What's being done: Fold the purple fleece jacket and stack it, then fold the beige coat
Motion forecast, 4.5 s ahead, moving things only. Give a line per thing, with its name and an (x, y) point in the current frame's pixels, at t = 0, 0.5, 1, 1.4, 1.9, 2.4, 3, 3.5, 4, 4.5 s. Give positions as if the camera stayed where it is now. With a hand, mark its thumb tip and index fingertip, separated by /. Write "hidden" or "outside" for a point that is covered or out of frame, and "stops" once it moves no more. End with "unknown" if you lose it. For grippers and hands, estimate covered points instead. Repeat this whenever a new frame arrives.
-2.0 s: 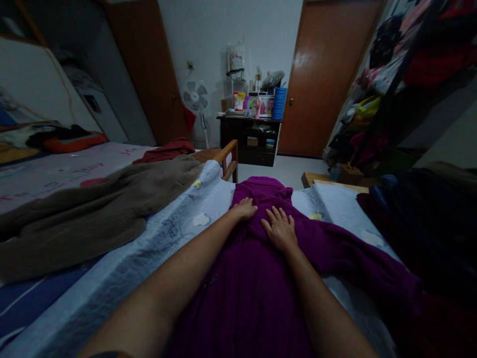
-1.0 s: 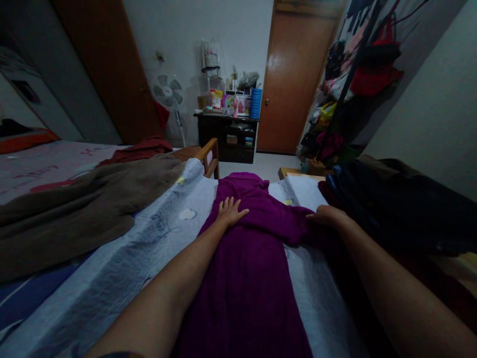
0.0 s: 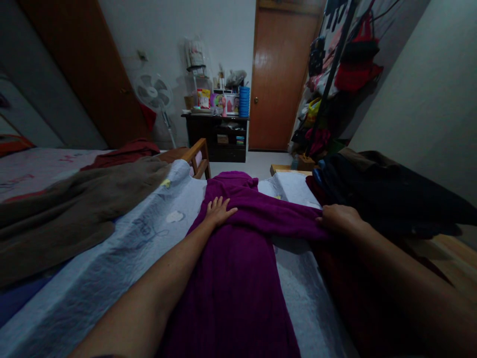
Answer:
purple fleece jacket: (237, 253) (237, 248) (238, 246) (237, 253) (232, 262) (227, 262) (224, 265) (228, 256) (230, 253) (227, 257)
right hand: (318, 216)/(325, 218) (326, 217)/(327, 216) (336, 205)/(338, 212) (335, 219)/(331, 216) (264, 251)/(266, 254) (185, 355)/(185, 347) (233, 245)/(231, 250) (242, 221)/(241, 210) (245, 216)/(242, 213) (248, 212)/(243, 208)

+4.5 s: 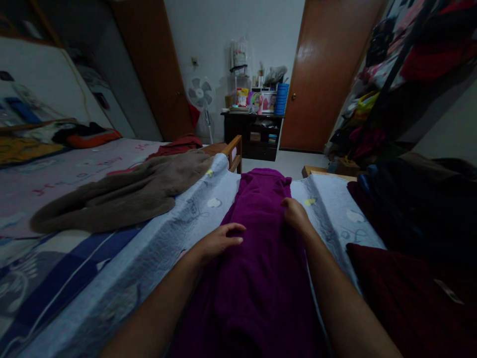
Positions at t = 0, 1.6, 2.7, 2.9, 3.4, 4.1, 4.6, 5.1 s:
purple fleece jacket: (259, 247) (256, 235) (256, 230) (256, 231) (255, 240) (260, 252) (260, 254) (259, 261)
left hand: (244, 241)/(247, 230) (254, 189)/(251, 183) (253, 204)/(255, 197) (252, 211)/(255, 202) (248, 225)/(242, 210) (255, 274)/(259, 252) (254, 302)/(257, 270) outside/(251, 327)
right hand: (281, 209)/(276, 204) (249, 225)/(252, 208) (255, 224)/(254, 208) (261, 221)/(260, 206) (259, 240)/(258, 223) (263, 282)/(264, 254) (262, 295)/(264, 263) (269, 322)/(263, 286)

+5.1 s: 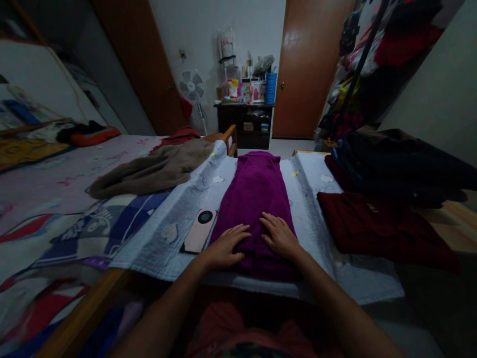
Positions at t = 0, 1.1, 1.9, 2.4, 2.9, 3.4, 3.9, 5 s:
purple fleece jacket: (256, 203) (256, 201) (254, 204) (255, 203) (255, 202) (254, 199) (253, 200) (260, 178)
left hand: (242, 254)/(253, 237) (242, 256)/(246, 242) (242, 275)/(255, 241) (245, 266)/(257, 247) (243, 253)/(253, 245) (241, 256)/(251, 229) (244, 220)/(252, 213) (228, 195)/(235, 177)
right hand: (264, 236)/(259, 219) (258, 252)/(251, 234) (265, 257)/(256, 244) (264, 274)/(255, 246) (262, 266)/(252, 236) (263, 245)/(251, 232) (266, 249)/(249, 232) (267, 171)/(259, 170)

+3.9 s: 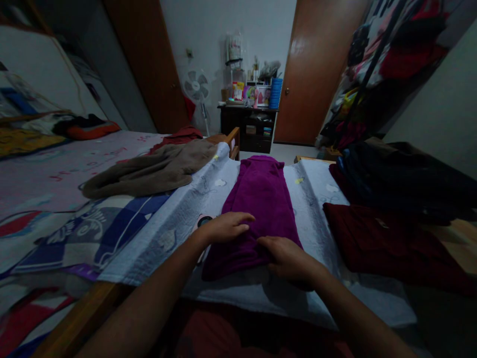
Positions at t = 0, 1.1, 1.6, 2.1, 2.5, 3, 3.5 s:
purple fleece jacket: (259, 209) (267, 186) (269, 187) (265, 181) (262, 184) (265, 184) (265, 177)
left hand: (249, 230)/(258, 223) (232, 202)/(240, 183) (246, 179)/(247, 177) (244, 177)/(247, 179) (241, 183)/(243, 184) (243, 192)/(246, 186) (245, 177)/(246, 174)
right hand: (271, 264)/(254, 244) (275, 179)/(266, 178) (283, 170)/(277, 173) (291, 186)/(287, 181) (284, 189)/(281, 190) (285, 203)/(283, 192) (287, 183)/(286, 178)

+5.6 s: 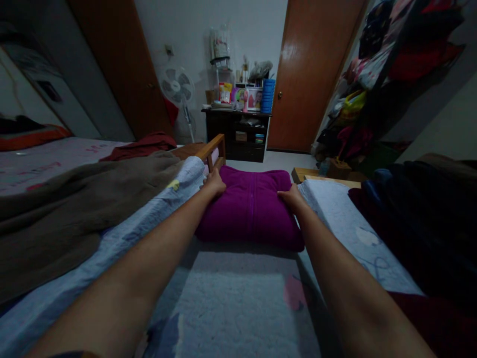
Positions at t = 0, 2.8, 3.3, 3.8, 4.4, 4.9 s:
purple fleece jacket: (252, 205) (263, 212) outside outside outside outside
left hand: (228, 185)/(223, 169) (220, 201)/(229, 197) outside/(199, 327) outside/(166, 318) (191, 328)/(203, 274) (200, 301)/(191, 256)

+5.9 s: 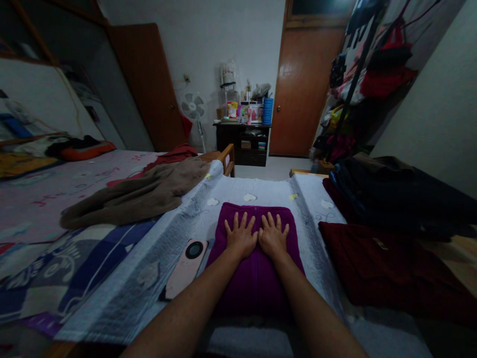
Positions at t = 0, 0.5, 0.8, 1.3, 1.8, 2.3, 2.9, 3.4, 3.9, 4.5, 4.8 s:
right hand: (261, 229)/(262, 216) (260, 230)/(262, 217) (261, 230)/(262, 217) (259, 232)/(261, 222) (252, 243)/(255, 229) (252, 244)/(255, 230) unknown

